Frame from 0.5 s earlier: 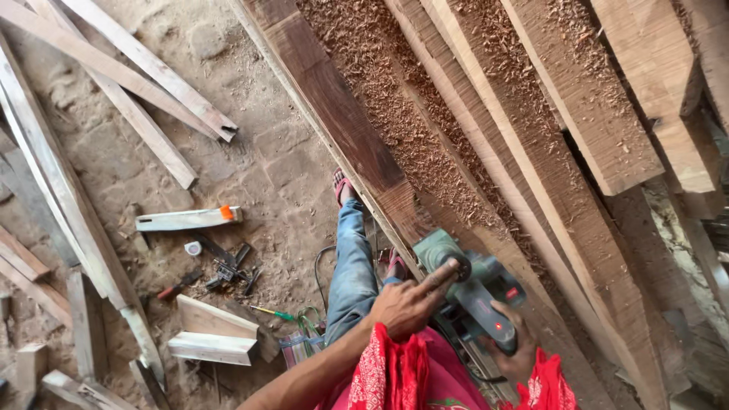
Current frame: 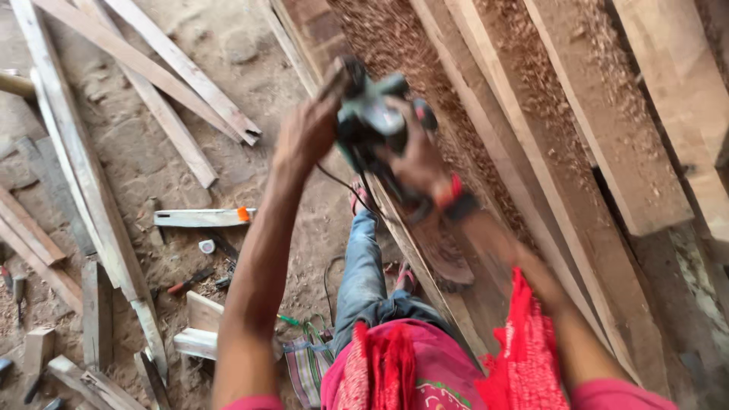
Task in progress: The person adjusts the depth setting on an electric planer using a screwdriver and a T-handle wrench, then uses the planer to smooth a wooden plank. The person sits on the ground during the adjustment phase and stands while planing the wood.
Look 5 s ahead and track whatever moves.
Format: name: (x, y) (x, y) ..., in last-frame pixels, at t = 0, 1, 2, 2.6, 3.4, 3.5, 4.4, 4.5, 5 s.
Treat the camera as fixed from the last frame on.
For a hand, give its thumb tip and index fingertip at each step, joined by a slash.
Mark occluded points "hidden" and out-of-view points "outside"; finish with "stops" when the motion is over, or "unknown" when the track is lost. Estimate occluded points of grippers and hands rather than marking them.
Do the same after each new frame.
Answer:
green electric planer: (382, 128) (429, 226) outside (394, 133) outside outside outside outside outside
left hand: (334, 114)/(347, 76) (379, 224)/(407, 190) outside (337, 133)/(368, 98) outside outside outside outside outside
right hand: (373, 151)/(389, 100) (434, 263)/(454, 225) outside (402, 183)/(424, 146) outside outside (285, 11)/outside outside outside

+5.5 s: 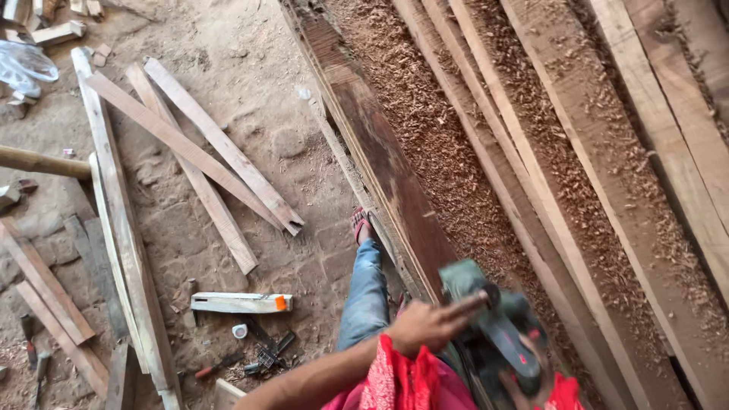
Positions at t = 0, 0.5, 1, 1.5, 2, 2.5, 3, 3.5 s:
green electric planer: (496, 328) (436, 216) (349, 42) (445, 239) outside outside outside outside
long dark brown wooden plank: (393, 182) (393, 182) (393, 182) (393, 182) (393, 182) (396, 226) (394, 236) (417, 280)
left hand: (444, 321)/(476, 300) (389, 209)/(419, 185) (298, 29)/outside (352, 306)/(351, 300) outside/(430, 392) (489, 369)/(471, 350) (503, 401)/(457, 368) outside
right hand: (496, 366)/(523, 330) (437, 252)/(458, 213) (344, 64)/(358, 7) (451, 272)/(467, 232) outside outside outside outside

